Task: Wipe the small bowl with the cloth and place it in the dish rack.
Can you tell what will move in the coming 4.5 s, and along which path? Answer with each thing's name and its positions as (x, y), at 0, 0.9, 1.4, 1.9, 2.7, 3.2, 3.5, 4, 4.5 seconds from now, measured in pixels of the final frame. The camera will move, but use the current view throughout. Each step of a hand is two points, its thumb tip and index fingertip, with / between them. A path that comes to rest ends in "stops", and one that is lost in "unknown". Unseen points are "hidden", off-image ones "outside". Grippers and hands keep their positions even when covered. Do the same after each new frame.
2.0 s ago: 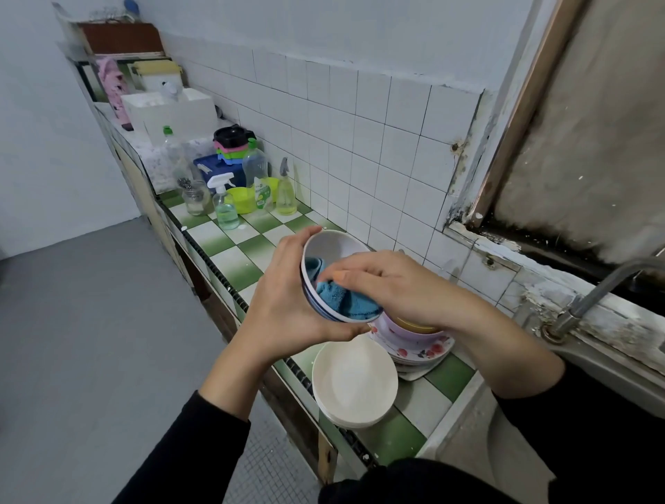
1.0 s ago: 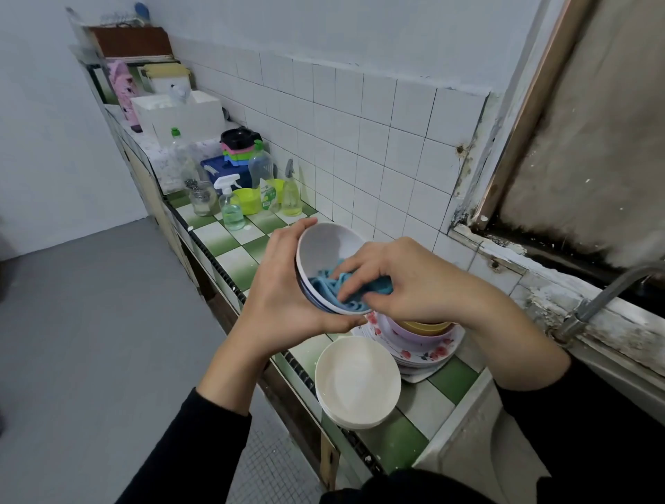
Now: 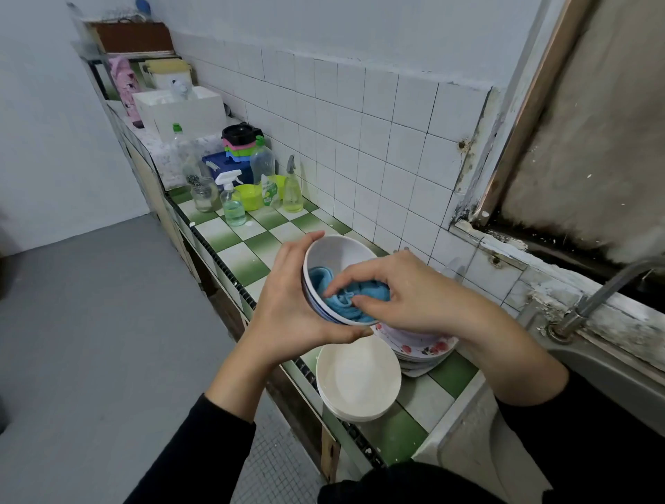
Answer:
small white bowl with blue stripes: (342, 279) (357, 279) (351, 284) (344, 279) (355, 290) (347, 289) (347, 286) (357, 303) (357, 300)
blue cloth: (349, 293) (365, 295) (358, 292) (353, 291) (359, 275) (348, 283) (353, 264) (372, 299) (387, 236)
left hand: (368, 330)/(330, 233) (381, 330)/(338, 230) (381, 339)/(337, 236) (376, 333)/(329, 230) (381, 341)/(334, 240) (373, 342)/(331, 240) (373, 339)/(329, 237) (366, 339)/(341, 261) (318, 297)/(325, 257)
right hand: (354, 296)/(322, 291) (356, 274)/(334, 277) (340, 300)/(326, 285) (353, 306)/(333, 299) (355, 275)/(333, 268) (337, 293)/(315, 285) (349, 269)/(331, 257) (379, 352)/(345, 300) (402, 265)/(395, 229)

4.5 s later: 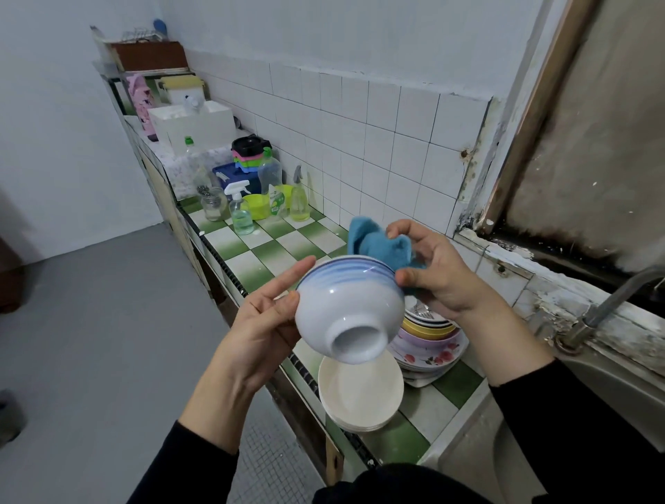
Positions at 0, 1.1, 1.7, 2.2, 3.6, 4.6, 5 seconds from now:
small white bowl with blue stripes: (349, 308) (355, 294) (347, 268) (339, 269) (329, 296) (314, 276) (278, 291)
blue cloth: (379, 245) (386, 262) (357, 283) (365, 287) (365, 272) (358, 303) (339, 279)
left hand: (309, 304)/(320, 266) (335, 276)/(339, 258) (322, 262)/(322, 238) (298, 265)/(302, 246) (300, 274)/(304, 259) (267, 252)/(287, 245) (256, 263)/(262, 258)
right hand: (392, 274)/(388, 239) (386, 253)/(375, 240) (343, 297)/(339, 263) (357, 297)/(367, 264) (355, 272)/(346, 253) (337, 307)/(373, 258) (328, 288)/(329, 232)

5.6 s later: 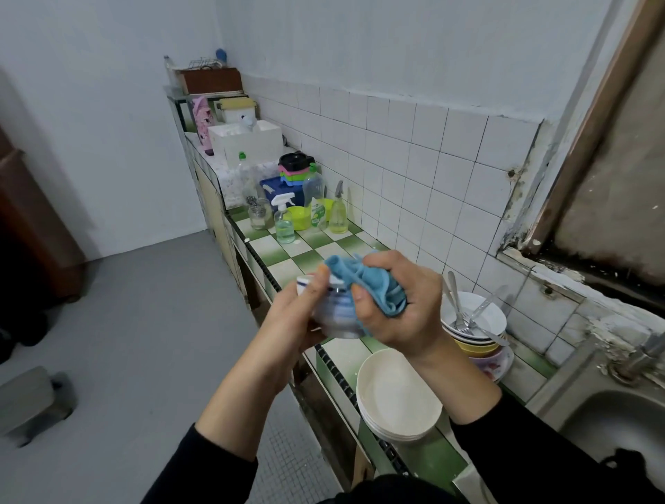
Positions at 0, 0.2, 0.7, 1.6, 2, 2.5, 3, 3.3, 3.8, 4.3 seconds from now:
small white bowl with blue stripes: (337, 307) (336, 304) (354, 298) (366, 288) (374, 284) (372, 282) (372, 278) (366, 274) (376, 280) (384, 281)
blue cloth: (369, 282) (373, 264) (361, 291) (376, 288) (387, 285) (377, 276) (386, 282) (380, 281) (388, 290) (402, 283)
left hand: (348, 275)/(346, 281) (360, 327)/(335, 274) (388, 346)/(341, 254) (395, 334)/(347, 241) (408, 330)/(356, 238) (404, 325)/(354, 237) (403, 320)/(352, 238) (401, 317)/(349, 232) (408, 321)/(354, 238) (416, 326)/(361, 238)
right hand: (356, 279)/(360, 268) (375, 241)/(371, 246) (338, 293)/(329, 263) (364, 288)/(343, 265) (377, 281)/(359, 262) (379, 276)/(357, 230) (377, 275)/(362, 258) (371, 297)/(354, 289) (389, 294)/(373, 294) (384, 290)/(369, 264)

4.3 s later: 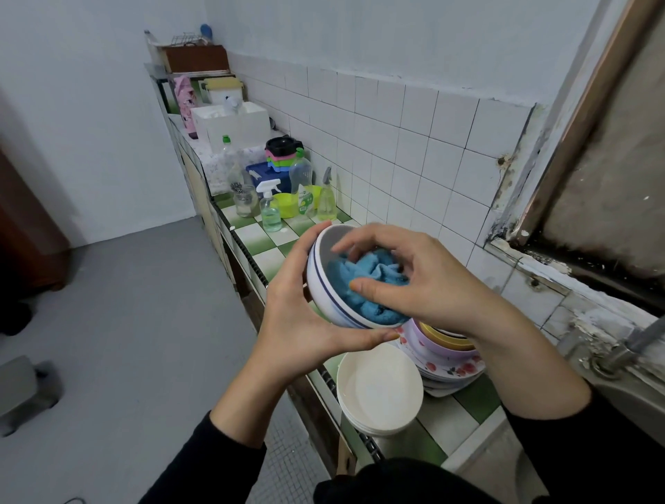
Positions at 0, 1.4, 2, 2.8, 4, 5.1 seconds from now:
small white bowl with blue stripes: (353, 279) (356, 330) (337, 291) (337, 287) (340, 258) (411, 287)
blue cloth: (369, 283) (397, 304) (421, 248) (365, 263) (388, 263) (433, 350)
left hand: (385, 328)/(330, 231) (330, 300)/(346, 278) (313, 290)/(315, 258) (327, 283)/(319, 252) (319, 241)/(329, 215) (380, 259)/(400, 243)
right hand: (349, 289)/(333, 261) (380, 357)/(355, 319) (419, 237)/(420, 203) (361, 255)/(349, 242) (402, 244)/(387, 230) (392, 340)/(485, 284)

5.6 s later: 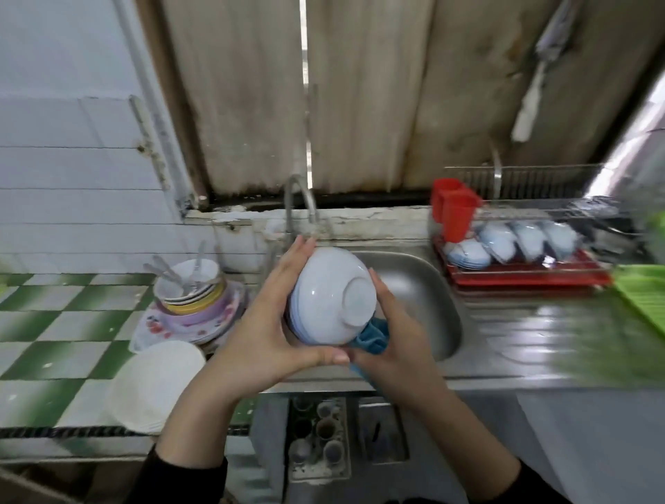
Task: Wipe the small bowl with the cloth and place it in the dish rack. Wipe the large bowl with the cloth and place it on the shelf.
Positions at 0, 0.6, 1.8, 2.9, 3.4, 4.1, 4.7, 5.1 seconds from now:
small white bowl with blue stripes: (330, 296) (588, 342) (590, 261) (596, 236) (590, 236) (595, 236) (595, 236) hidden
blue cloth: (371, 339) (646, 402) (621, 290) (607, 265) (602, 269) (610, 260) (517, 280) (402, 337)
left hand: (352, 357)/(319, 243) (588, 412)/(579, 281) (604, 282)/(579, 235) (560, 257)/(553, 227) (557, 257)/(560, 227) (555, 263)/(556, 233) (471, 304)/(450, 287) (349, 383)/(326, 349)
right hand: (324, 351)/(361, 266) (582, 391)/(647, 310) (576, 299)/(608, 260) (587, 246)/(605, 235) (585, 243)/(601, 229) (593, 252)/(624, 228) (500, 283)/(497, 263) (385, 342)/(376, 318)

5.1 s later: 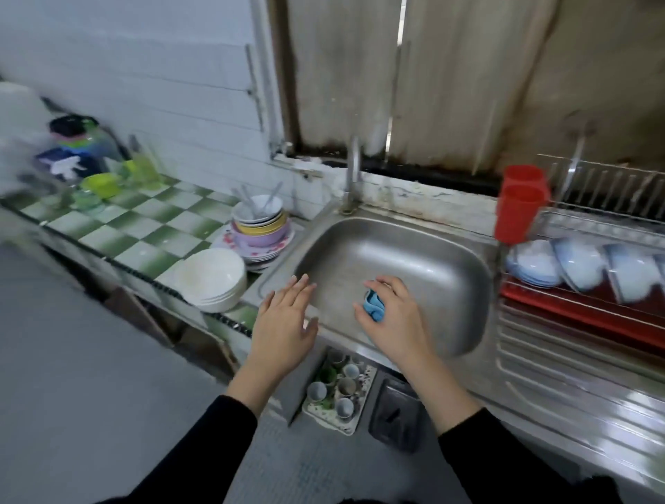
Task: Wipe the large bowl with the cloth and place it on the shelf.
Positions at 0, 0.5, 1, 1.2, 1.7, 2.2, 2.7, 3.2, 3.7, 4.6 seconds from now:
blue cloth: (373, 306) (253, 285) (232, 253) (235, 255) (241, 266) (233, 267) (227, 256) (223, 249) stops
large cream bowl: (211, 275) (211, 275) (211, 275) (211, 275) (216, 273) (212, 274) (205, 264) (192, 256) (190, 252) (186, 244)
left hand: (308, 322)/(306, 289) (206, 316)/(199, 286) (197, 274)/(181, 248) (207, 277)/(181, 247) (217, 296)/(198, 250) (211, 294)/(199, 250) (204, 285)/(197, 248) (187, 286)/(177, 235) (181, 288)/(177, 231) (169, 271)/(189, 227)
right hand: (350, 301)/(358, 280) (234, 286)/(243, 266) (215, 257)/(221, 234) (228, 265)/(222, 235) (236, 284)/(224, 245) (230, 289)/(211, 246) (219, 277)/(203, 233) (212, 262)/(204, 220) (210, 257)/(207, 220) (207, 252)/(201, 210)

